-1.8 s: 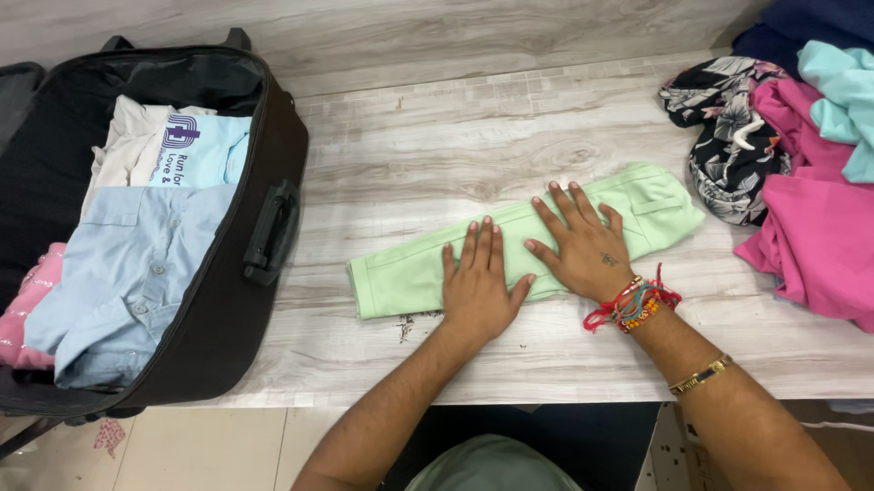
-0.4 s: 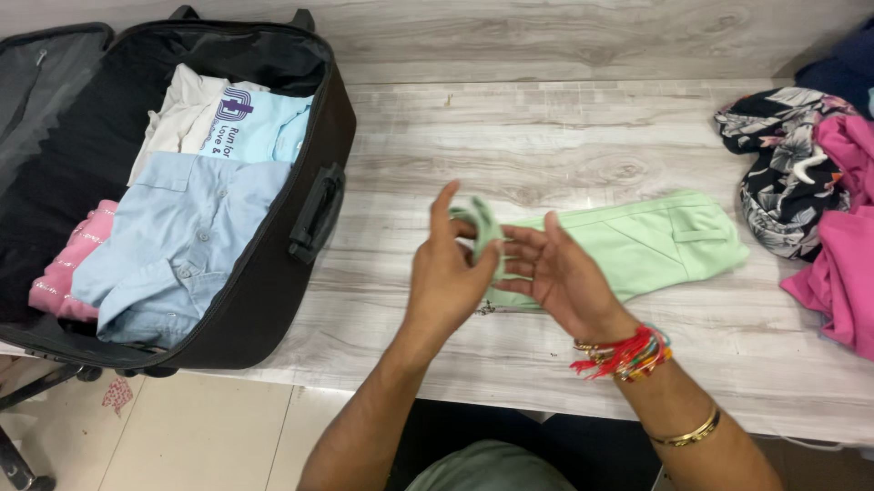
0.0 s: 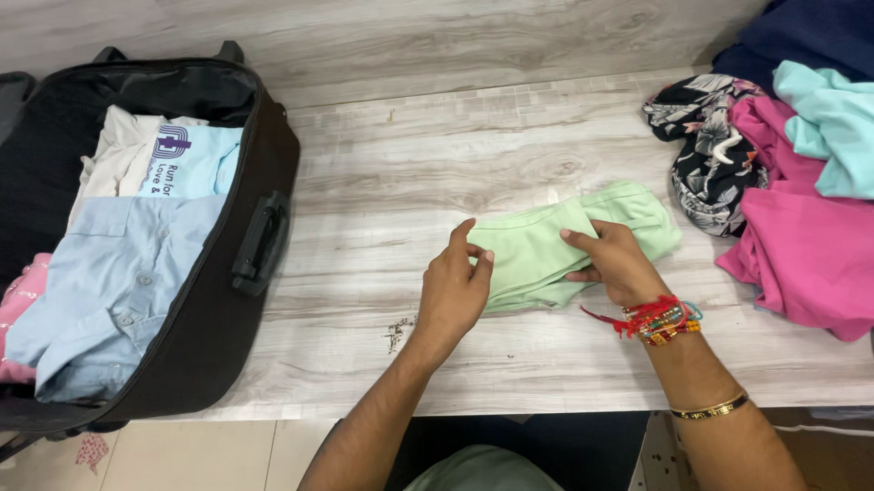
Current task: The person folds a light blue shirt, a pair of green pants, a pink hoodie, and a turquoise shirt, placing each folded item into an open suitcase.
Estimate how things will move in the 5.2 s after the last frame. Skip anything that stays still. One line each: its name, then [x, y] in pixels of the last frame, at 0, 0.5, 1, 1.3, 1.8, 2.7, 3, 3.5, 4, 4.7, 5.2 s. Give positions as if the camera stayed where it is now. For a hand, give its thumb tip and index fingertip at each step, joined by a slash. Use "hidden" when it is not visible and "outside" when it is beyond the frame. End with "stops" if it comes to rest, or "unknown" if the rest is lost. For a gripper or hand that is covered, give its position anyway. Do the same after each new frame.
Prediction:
light green pants: [560, 248] [566, 247] [597, 240] [582, 246] [483, 245] [167, 140] [206, 154] [113, 149] [216, 143] stops
pink drawstring garment: [806, 239] [806, 239] [806, 239] [806, 239] [806, 239] [806, 239] [806, 239] [806, 239] [806, 239] [871, 241] [840, 221]
left hand: [493, 255]/[473, 222] [497, 261]/[461, 226] [530, 258]/[480, 226] [533, 260]/[491, 210] [445, 289]/[442, 258] [85, 142]/[105, 99] [157, 165]/[161, 154] [245, 146]/[243, 137] [620, 248]/[620, 219] [752, 288]/[759, 253] [630, 290]/[656, 249]
right hand: [561, 234]/[559, 234] [574, 232]/[584, 224] [648, 225]/[701, 193] [619, 242]/[658, 223] [517, 215]/[532, 183] [210, 121]/[214, 46] [243, 144]/[249, 115] [261, 130]/[248, 86] [649, 192]/[673, 153] outside [630, 281]/[634, 268]

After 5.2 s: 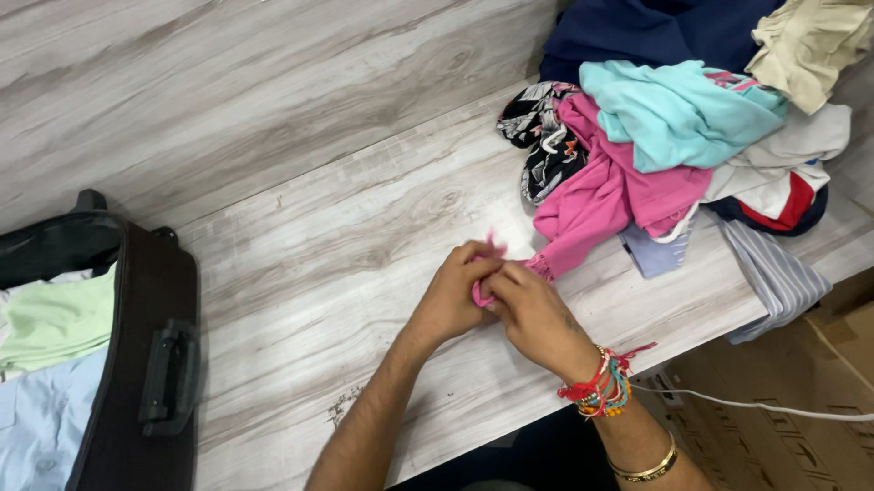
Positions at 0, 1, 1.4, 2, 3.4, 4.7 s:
pink drawstring garment: [601, 205] [475, 234] [453, 244] [322, 252] [309, 262] [303, 322]
turquoise shirt: [680, 115] [680, 115] [680, 115] [579, 183] [620, 189] [620, 189]
black floral garment: [544, 139] [544, 139] [544, 139] [544, 139] [500, 149] [511, 151]
left hand: [502, 306]/[507, 264] [460, 323]/[466, 273] [450, 292]/[472, 270] [298, 269]/[294, 264] [375, 316]/[355, 278] [331, 326]/[329, 271]
right hand: [491, 301]/[489, 289] [548, 257]/[544, 252] [504, 309]/[495, 290] [592, 230]/[607, 188] [442, 246]/[423, 218] [497, 266]/[491, 268]

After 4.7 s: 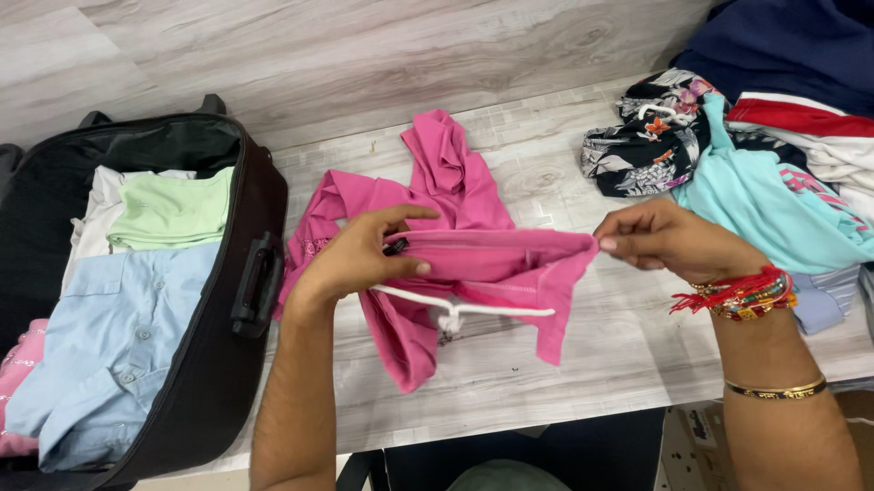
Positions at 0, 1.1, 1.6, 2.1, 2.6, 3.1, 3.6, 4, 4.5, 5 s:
pink drawstring garment: [444, 252] [439, 245] [441, 245] [442, 246] [443, 239] [447, 233] [442, 235] [443, 233] [447, 235] [440, 234]
left hand: [427, 270]/[437, 216] [403, 244]/[393, 225] [445, 291]/[447, 272] [418, 265]/[422, 260] [401, 226]/[398, 228] [453, 236]/[459, 234] [436, 232]/[449, 231] [457, 236]/[462, 240] [430, 237]/[420, 249] [405, 191]/[379, 170]
right hand: [605, 253]/[593, 254] [552, 236]/[558, 203] [571, 216]/[569, 203] [571, 217]/[570, 210] [600, 232]/[597, 215] [557, 225]/[558, 212] [526, 235]/[518, 226] [530, 233]/[521, 227] [608, 180]/[601, 181] [561, 178]/[553, 167]

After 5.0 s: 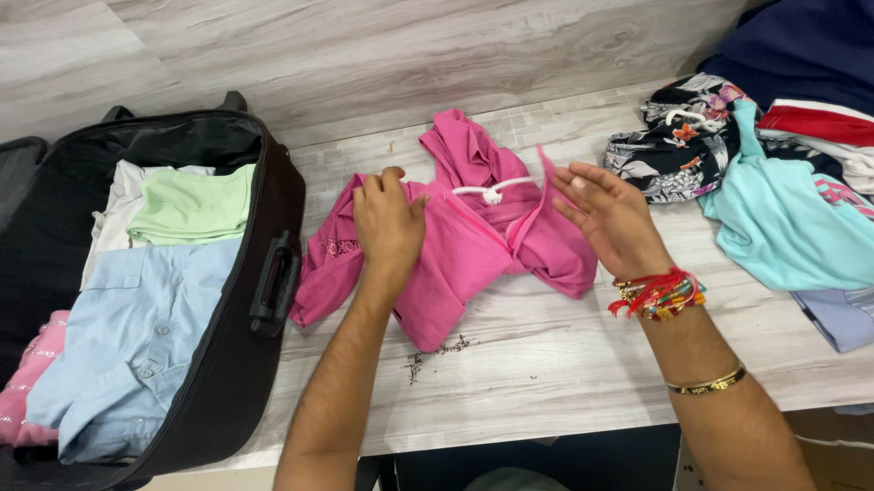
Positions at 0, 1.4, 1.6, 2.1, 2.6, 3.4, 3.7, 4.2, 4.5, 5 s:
pink drawstring garment: [457, 239] [470, 235] [471, 234] [483, 250] [482, 255] [471, 249] [480, 242] stops
left hand: [423, 194]/[398, 173] [506, 272]/[500, 260] [508, 271]/[502, 263] [488, 228]/[479, 221] [465, 214]/[462, 204] [477, 234]/[469, 233] [488, 212]/[483, 214] [493, 216]/[493, 214] [494, 218]/[489, 213] [494, 219]/[484, 216]
right hand: [583, 186]/[575, 174] [516, 283]/[533, 270] [523, 283]/[533, 271] [531, 306]/[545, 298] [545, 314]/[552, 308] [486, 227]/[492, 210] [506, 206]/[509, 200] [505, 215]/[503, 208] stops

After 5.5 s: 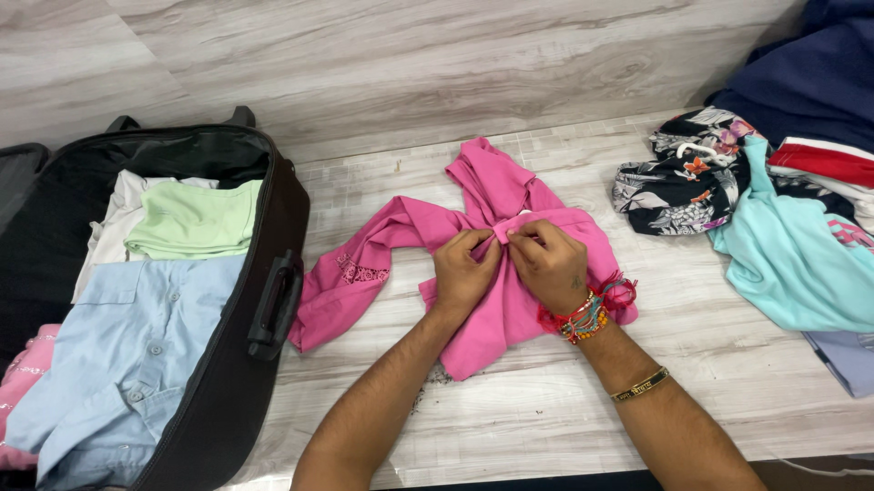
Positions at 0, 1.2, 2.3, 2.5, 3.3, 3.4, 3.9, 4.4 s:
pink drawstring garment: [492, 259] [492, 261] [496, 262] [496, 263] [495, 277] [503, 285] [515, 299] [520, 295]
left hand: [497, 240]/[491, 232] [488, 236]/[496, 239] [502, 244]/[495, 234] [500, 247]/[500, 240] [474, 289]/[454, 272] [457, 322]/[440, 305] [440, 343]/[410, 349] [438, 311]/[423, 284]
right hand: [511, 241]/[511, 236] [501, 253]/[503, 235] [510, 248]/[514, 239] [513, 245]/[518, 238] [536, 257]/[544, 242] [557, 262]/[563, 237] [605, 271]/[606, 244] [649, 253]/[634, 245]

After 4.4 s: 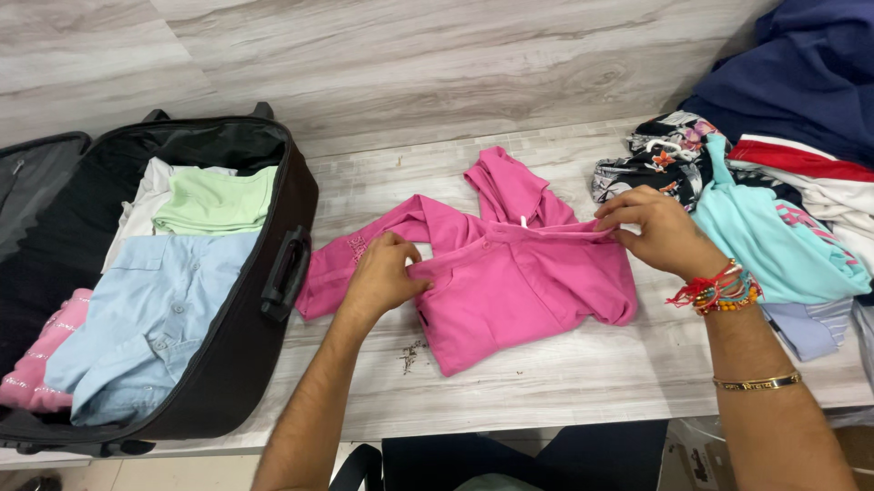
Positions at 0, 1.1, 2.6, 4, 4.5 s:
left hand: [429, 284]/[416, 259] [499, 231]/[493, 234] [498, 239]/[504, 242] [502, 249]/[500, 236] [506, 254]/[500, 241]
right hand: [617, 233]/[603, 226] [515, 219]/[513, 218] [512, 257]/[505, 248] [512, 261]/[511, 257] [516, 263]/[512, 239]

